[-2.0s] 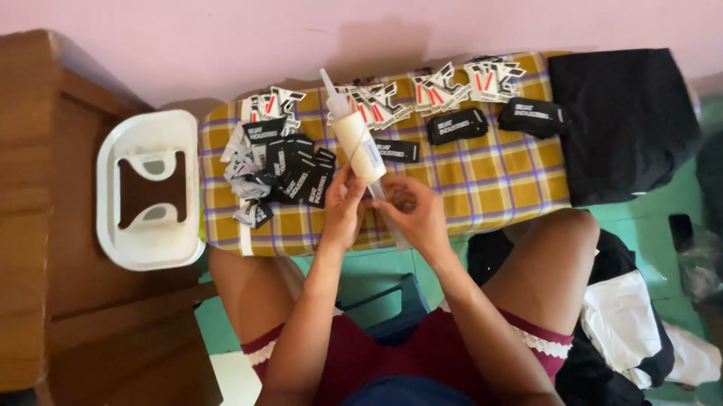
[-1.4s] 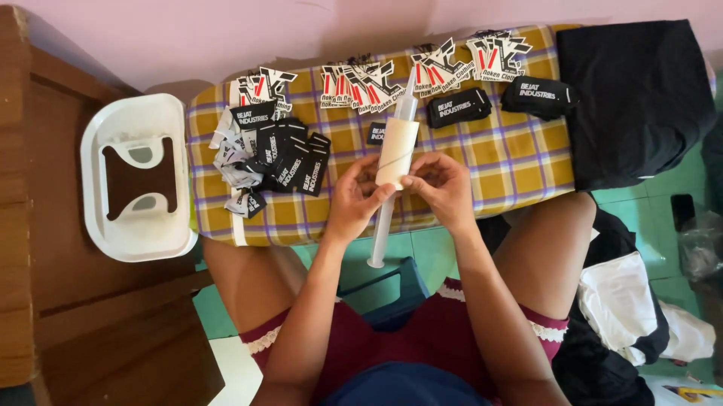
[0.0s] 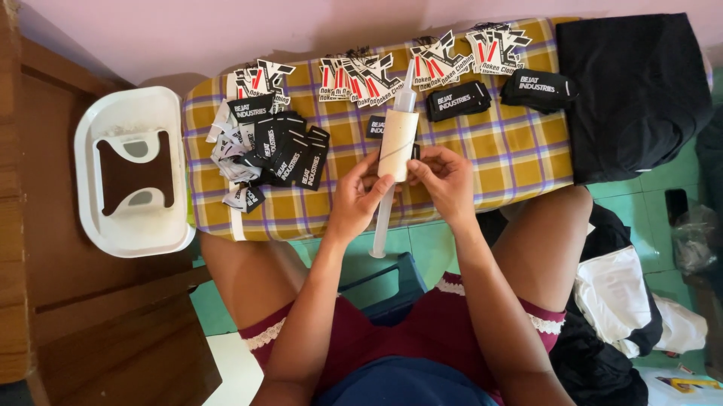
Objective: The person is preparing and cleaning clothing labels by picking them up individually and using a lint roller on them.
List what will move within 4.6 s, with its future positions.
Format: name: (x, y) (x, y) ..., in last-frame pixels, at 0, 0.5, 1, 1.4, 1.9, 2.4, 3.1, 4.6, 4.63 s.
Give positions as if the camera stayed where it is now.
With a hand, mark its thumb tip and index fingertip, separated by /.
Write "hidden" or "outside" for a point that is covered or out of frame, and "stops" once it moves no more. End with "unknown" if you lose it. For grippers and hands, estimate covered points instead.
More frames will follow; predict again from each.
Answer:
lint roller made of a cardboard tube on a syringe: (396, 147) (383, 147) (357, 148) (351, 143) (341, 144) (347, 151) (430, 184) (472, 161) (484, 152)
black clothing label: (415, 152) (413, 148) (408, 143) (401, 159) (395, 187) stops
left hand: (393, 179)/(384, 149) (374, 176)/(379, 148) (348, 178)/(363, 152) (343, 175)/(364, 160) (338, 175)/(354, 154) (350, 191)/(355, 155) (381, 194)/(371, 177) (377, 188)/(371, 183) (376, 187)/(372, 183)
right hand: (412, 163)/(416, 158) (425, 151)/(422, 155) (425, 147)/(420, 151) (416, 169)/(416, 168) (446, 170)/(450, 169) (372, 225)/(385, 225) (436, 225)/(426, 223) (476, 200)/(471, 205) (484, 190)/(480, 195)

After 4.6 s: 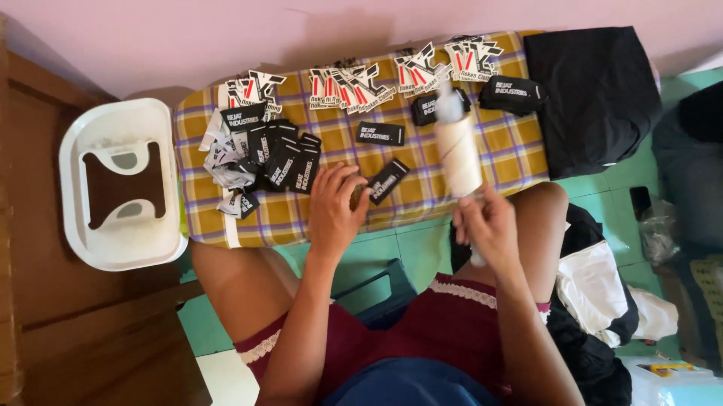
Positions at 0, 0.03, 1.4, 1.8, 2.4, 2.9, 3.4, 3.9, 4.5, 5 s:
lint roller made of a cardboard tube on a syringe: (459, 158) (469, 149) (573, 78) (571, 75) (568, 74) (564, 74) (565, 72) (566, 73) (564, 72) (570, 95)
black clothing label: (386, 180) (386, 180) (453, 118) hidden hidden hidden hidden hidden hidden hidden
black clothing label: (381, 134) (381, 134) (381, 134) (381, 134) (381, 134) (381, 134) (381, 134) (381, 134) (385, 139) (378, 161)
left hand: (370, 188)/(364, 184) (369, 187)/(365, 184) (434, 135)/(440, 128) (445, 118)/(442, 103) (460, 120)/(475, 86) (459, 121)/(472, 97) (459, 120)/(465, 106) (470, 128)/(480, 84) (399, 188)/(380, 153) (393, 213)/(371, 169)
right hand: (465, 194)/(460, 199) (471, 185)/(468, 189) (548, 122)/(537, 102) (548, 119)/(537, 99) (547, 116)/(531, 99) (541, 117)/(528, 101) (542, 115)/(528, 99) (543, 115)/(531, 99) (529, 121)/(526, 105) (509, 130)/(501, 143)

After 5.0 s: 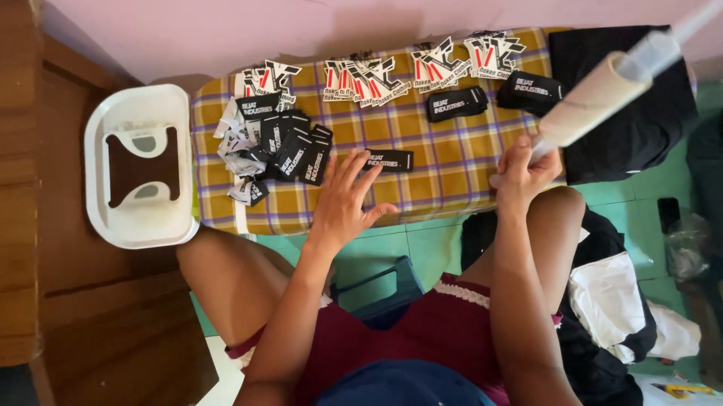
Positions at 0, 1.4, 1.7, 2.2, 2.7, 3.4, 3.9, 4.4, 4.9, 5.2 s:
lint roller made of a cardboard tube on a syringe: (594, 101) (542, 108) (423, 181) (435, 184) (568, 132) (592, 99) stops
black clothing label: (389, 160) (395, 165) (395, 165) (395, 165) (395, 165) (466, 109) hidden hidden hidden hidden
left hand: (400, 213)/(381, 168) (402, 201)/(388, 164) (380, 180)/(380, 163) (379, 182)/(375, 169) (385, 181)/(374, 156) (449, 121)/(449, 109) (444, 105)/(431, 102) (449, 112)/(426, 104) (457, 122)/(445, 110) (456, 125)/(447, 111)
right hand: (527, 135)/(518, 148) (494, 152)/(479, 175) (430, 221)/(409, 235) (444, 236)/(434, 232) (509, 139)/(495, 152) (523, 132)/(507, 139) (527, 131)/(509, 139) (527, 130)/(509, 140) (526, 130)/(510, 138) (526, 130)/(513, 136)

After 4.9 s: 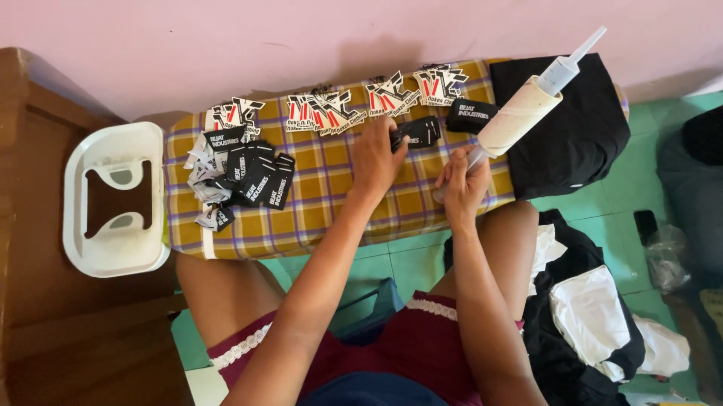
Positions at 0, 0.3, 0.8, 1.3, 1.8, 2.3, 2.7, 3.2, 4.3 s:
lint roller made of a cardboard tube on a syringe: (519, 117) (520, 117) (432, 111) (391, 141) (384, 141) stops
stack of black clothing labels: (415, 134) (416, 137) (362, 187) (352, 199) (356, 198) (361, 186) (357, 195) (327, 198) (332, 195)
left hand: (408, 145)/(395, 135) (407, 148)/(397, 135) (353, 188)/(357, 174) (339, 203)/(346, 184) (347, 198)/(355, 183) (352, 195)/(348, 172) (353, 199)/(344, 180) (339, 175)/(339, 173) (334, 174)/(347, 187)
right hand: (464, 149)/(452, 158) (465, 150)/(456, 156) (455, 151)/(454, 137) (432, 158)/(422, 136) (352, 216)/(357, 158) (363, 195)/(355, 171) (365, 198)/(359, 180) (334, 208)/(347, 187) (324, 233)/(332, 167)

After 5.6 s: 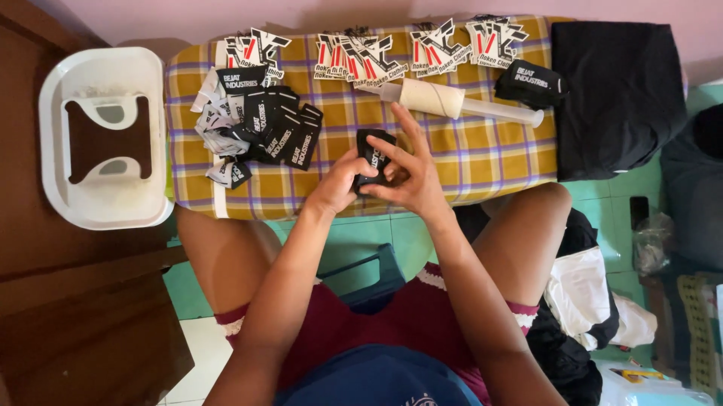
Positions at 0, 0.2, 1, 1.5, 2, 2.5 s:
stack of black clothing labels: (374, 159) (375, 160) (376, 161) (397, 166) (397, 147) (407, 154)
left hand: (382, 170)/(387, 153) (382, 174)/(391, 154) (380, 186)/(394, 123) (391, 198)/(402, 142) (387, 156)/(393, 128) (390, 158)/(399, 147)
right hand: (358, 185)/(367, 135) (354, 192)/(367, 133) (394, 200)/(395, 108) (391, 187)/(387, 152) (408, 157)/(426, 119) (400, 162)/(395, 138)

